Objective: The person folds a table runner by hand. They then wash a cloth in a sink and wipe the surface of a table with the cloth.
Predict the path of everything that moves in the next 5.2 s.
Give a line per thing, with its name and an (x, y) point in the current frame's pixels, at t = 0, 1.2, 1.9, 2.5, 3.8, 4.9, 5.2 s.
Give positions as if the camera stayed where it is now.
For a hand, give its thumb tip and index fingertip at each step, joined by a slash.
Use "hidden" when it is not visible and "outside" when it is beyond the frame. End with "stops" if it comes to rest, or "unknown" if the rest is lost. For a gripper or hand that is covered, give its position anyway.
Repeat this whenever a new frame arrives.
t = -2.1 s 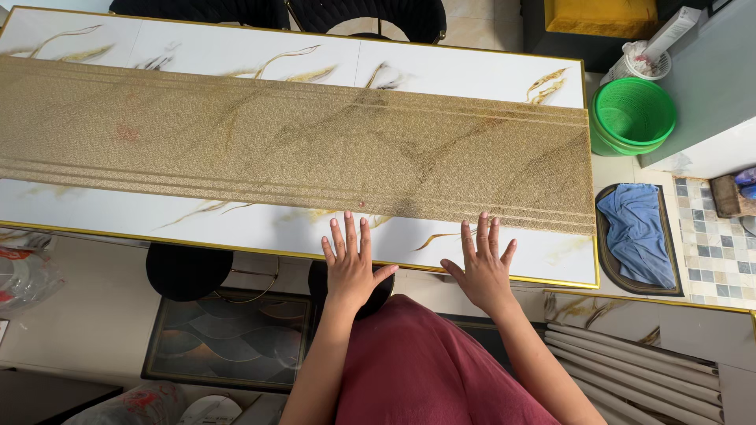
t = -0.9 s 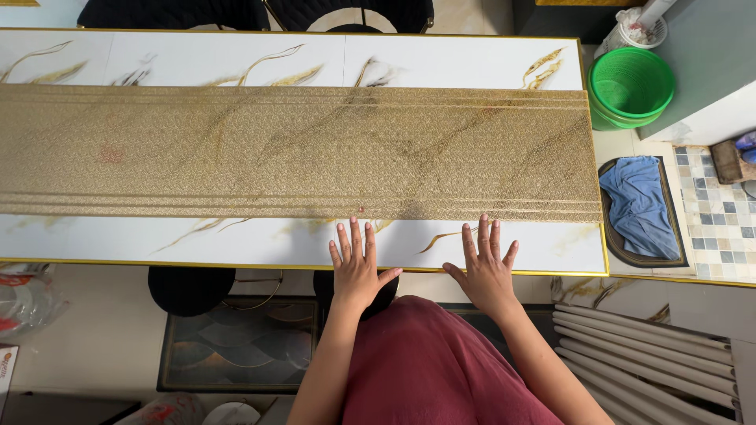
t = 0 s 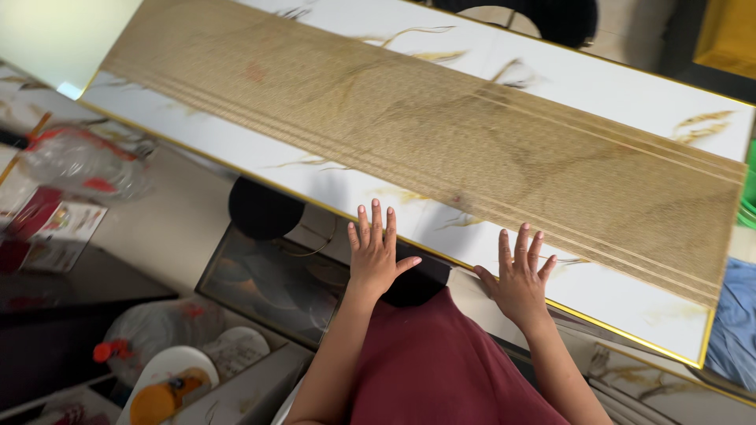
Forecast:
gold woven table runner: (408, 139) (408, 139) (722, 200) (662, 243) (336, 175) (270, 126) (174, 63)
left hand: (421, 261)/(389, 211) (535, 285)/(549, 277) (586, 350)/(597, 316) (663, 329)/(661, 324) (326, 228)/(326, 228) (331, 199)/(325, 195) (314, 178)/(314, 174)
right hand: (474, 270)/(505, 232) (514, 262)/(542, 236) (650, 278)/(670, 272) (698, 313)/(660, 309) (470, 208)/(488, 178) (535, 220)/(581, 215) (506, 214)/(519, 226)

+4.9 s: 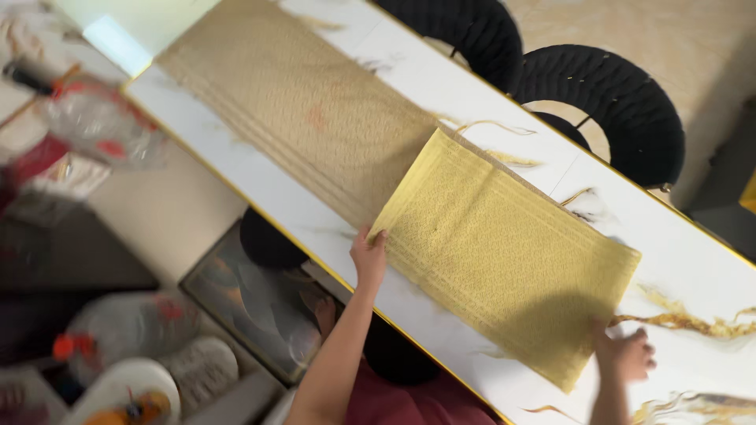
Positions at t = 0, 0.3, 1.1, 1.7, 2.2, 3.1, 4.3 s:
gold woven table runner: (408, 195) (394, 157) (336, 92) (309, 76) (301, 73) (258, 41) (231, 13)
left hand: (383, 230)/(376, 224) (370, 203)/(369, 197) (370, 182)/(361, 183) (360, 154)/(363, 153) (342, 159)/(340, 136) (294, 117)/(309, 103) (280, 103)/(277, 84)
right hand: (591, 313)/(643, 324) (568, 304)/(578, 319) (448, 231)/(470, 239) (339, 183)/(351, 172) (391, 185)/(412, 187) (331, 152)/(358, 157) (284, 124)/(308, 123)

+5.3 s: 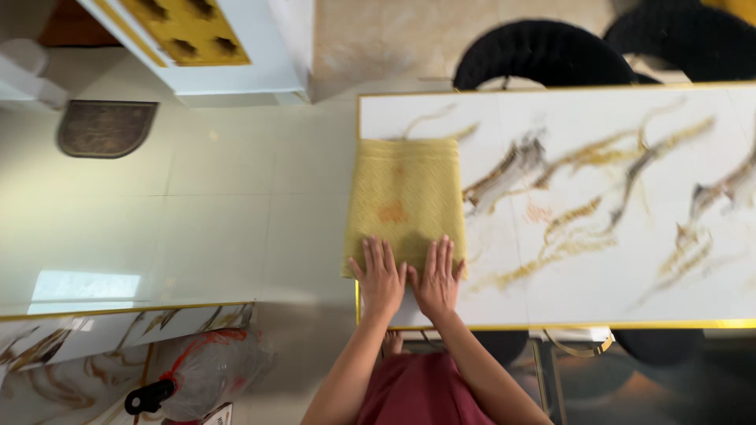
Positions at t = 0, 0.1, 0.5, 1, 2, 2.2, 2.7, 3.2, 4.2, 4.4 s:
gold woven table runner: (406, 205) (406, 203) (431, 201) (431, 201) hidden hidden hidden hidden hidden hidden
left hand: (405, 270)/(388, 246) (407, 261)/(389, 241) (523, 281)/(515, 244) (673, 338)/(679, 296) outside outside outside outside outside outside
right hand: (411, 270)/(430, 243) (414, 271)/(437, 244) (536, 292)/(571, 278) (672, 349)/(718, 344) outside outside outside outside outside outside

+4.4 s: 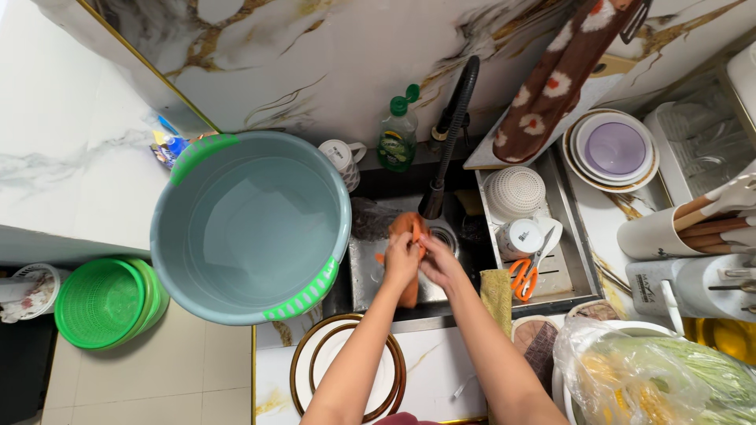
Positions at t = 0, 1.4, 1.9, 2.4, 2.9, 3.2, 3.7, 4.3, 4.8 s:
orange cloth: (408, 242) (411, 249) (422, 258) (422, 247) (401, 283) (379, 262) (386, 268) (402, 258) (419, 259)
left hand: (416, 240)/(413, 235) (401, 227)/(405, 235) (424, 240)/(419, 238) (387, 233)/(386, 241) (403, 244)/(405, 242) (361, 233)/(373, 232) (367, 255)/(366, 252) (388, 239)/(391, 239) (417, 244)/(416, 236)
right hand: (424, 235)/(413, 236) (419, 253)/(414, 236) (432, 244)/(422, 252) (465, 231)/(459, 228) (406, 255)/(403, 253) (398, 267)/(401, 269) (405, 254)/(404, 248) (428, 249)/(424, 246) (426, 242)/(424, 227)

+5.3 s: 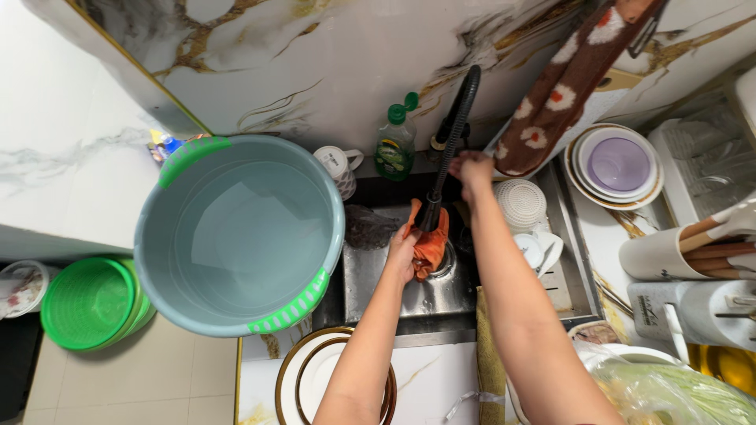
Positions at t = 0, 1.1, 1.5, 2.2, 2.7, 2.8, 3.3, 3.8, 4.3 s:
orange cloth: (429, 244) (426, 247) (430, 240) (436, 227) (417, 191) (382, 182) (46, 160) outside outside
left hand: (419, 230)/(422, 222) (454, 205)/(436, 217) (428, 182)/(426, 204) (442, 217)/(440, 201) (396, 182)/(394, 172) (348, 170)/(343, 161) outside outside (34, 404)/(22, 409)
right hand: (462, 151)/(458, 152) (411, 247)/(408, 237) (404, 225)/(408, 232) (442, 227)/(436, 225) (441, 170)/(438, 163) (407, 155)/(404, 141) (122, 109)/(125, 95) outside (127, 345)/(116, 356)

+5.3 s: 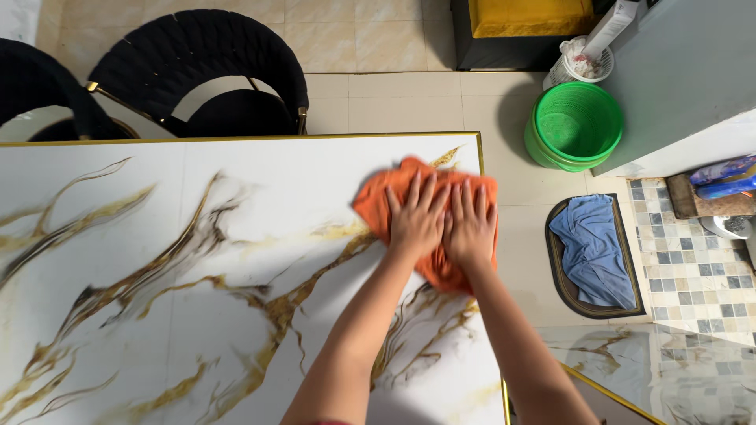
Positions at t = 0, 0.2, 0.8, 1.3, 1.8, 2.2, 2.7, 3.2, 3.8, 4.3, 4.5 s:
orange cloth: (428, 218) (418, 181) (369, 351) (421, 193) (480, 323) (477, 335) (476, 333) (477, 334) (372, 331) (442, 182) (435, 182)
left hand: (443, 213)/(446, 186) (436, 172)/(440, 146) (377, 388)/(365, 349) (420, 198)/(414, 166) (489, 317)/(494, 301) (453, 227)/(443, 207) (449, 223)/(441, 213) (440, 210)/(439, 208) (451, 199)/(454, 198) (405, 175)/(406, 151) (434, 204)/(430, 176)
right hand: (447, 215)/(457, 187) (440, 171)/(452, 145) (380, 379)/(373, 340) (428, 204)/(436, 178) (487, 331)/(503, 308) (456, 342)/(470, 312) (455, 341)/(469, 311) (456, 340)/(469, 312) (369, 385)/(358, 362) (437, 181)/(439, 154) (446, 194)/(448, 164)

